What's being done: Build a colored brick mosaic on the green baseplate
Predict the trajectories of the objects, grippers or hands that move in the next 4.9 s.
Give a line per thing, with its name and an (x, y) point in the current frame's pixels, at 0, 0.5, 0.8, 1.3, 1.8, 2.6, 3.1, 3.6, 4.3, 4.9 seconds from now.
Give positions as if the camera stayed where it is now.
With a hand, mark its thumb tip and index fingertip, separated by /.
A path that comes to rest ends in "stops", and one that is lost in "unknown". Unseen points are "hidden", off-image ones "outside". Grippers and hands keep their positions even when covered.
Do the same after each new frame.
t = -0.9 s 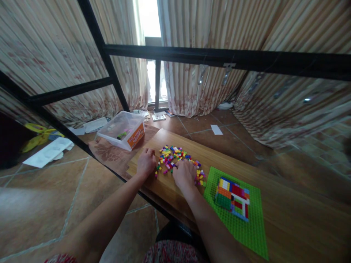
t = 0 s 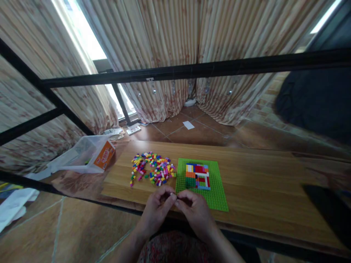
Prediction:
small black brick: (177, 197) (197, 214) (209, 191) (199, 176) stops
small purple brick: (172, 195) (189, 208) (178, 200) hidden hidden hidden hidden hidden hidden (176, 196)
left hand: (177, 197)/(176, 197) (196, 208)/(192, 214) (182, 197)/(179, 199) (163, 187)/(160, 189) (159, 184)/(157, 186) (159, 184)/(158, 185) (159, 184)/(158, 185) (159, 184)/(158, 185) (160, 184)/(159, 185) (177, 193)/(176, 194)
right hand: (175, 200)/(174, 203) (197, 214)/(198, 219) (210, 193)/(207, 192) (203, 178)/(199, 178) (201, 177)/(198, 177) (202, 178)/(200, 180) (201, 178)/(198, 180) (205, 172)/(205, 171) (198, 172)/(202, 165) (209, 191)/(205, 185)

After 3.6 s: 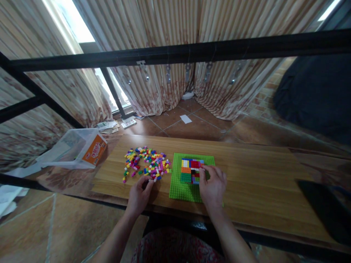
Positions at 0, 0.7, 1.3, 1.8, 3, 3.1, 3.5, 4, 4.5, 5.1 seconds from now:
small purple brick: hidden hidden (170, 193) (188, 198) (176, 198) (170, 190) (164, 176) hidden hidden hidden
small green brick: hidden hidden hidden hidden hidden hidden hidden hidden (146, 174) (158, 181)
left hand: (153, 181)/(153, 182) (154, 181)/(153, 182) (171, 190)/(170, 191) (189, 199)/(187, 193) (172, 197)/(173, 205) (162, 190)/(162, 194) (147, 182)/(149, 180) (147, 173)/(147, 171) (147, 173)/(147, 173) (160, 180)/(161, 180)
right hand: (202, 169)/(201, 168) (194, 168)/(198, 161) (205, 189)/(200, 182) (188, 204)/(187, 197) (175, 200)/(174, 198) (170, 191)/(168, 190) (167, 178)/(161, 176) (158, 179)/(152, 174) (161, 180)/(155, 176) (159, 178)/(157, 180)

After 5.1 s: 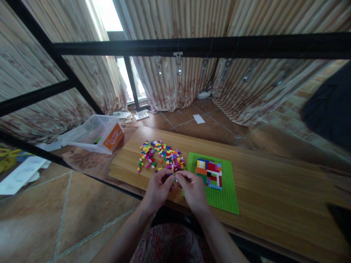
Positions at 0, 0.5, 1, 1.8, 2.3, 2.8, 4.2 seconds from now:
small green brick: (175, 176) (173, 178) (164, 169) hidden hidden hidden hidden
small blue brick: hidden hidden hidden (162, 163) (161, 165) (178, 177) hidden
left hand: (178, 175)/(177, 176) (175, 176)/(172, 179) (165, 169)/(164, 170) (165, 164)/(164, 162) (164, 166)/(163, 163) (180, 179)/(178, 176) (205, 187)/(213, 176)
right hand: (176, 174)/(174, 175) (173, 174)/(171, 176) (170, 167)/(168, 167) (167, 163)/(164, 163) (168, 164)/(165, 163) (178, 183)/(174, 174) (213, 177)/(208, 172)

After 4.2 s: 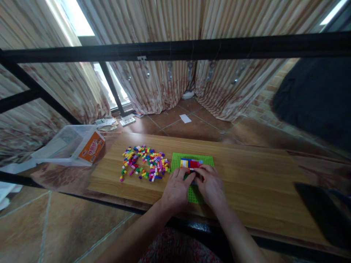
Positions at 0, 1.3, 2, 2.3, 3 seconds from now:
left hand: (189, 187)/(196, 175) (182, 197)/(189, 182) (147, 184)/(150, 182) stops
right hand: (197, 176)/(192, 171) (205, 186)/(202, 177) (167, 187)/(163, 185) (158, 178)/(155, 179) (204, 175)/(201, 174)

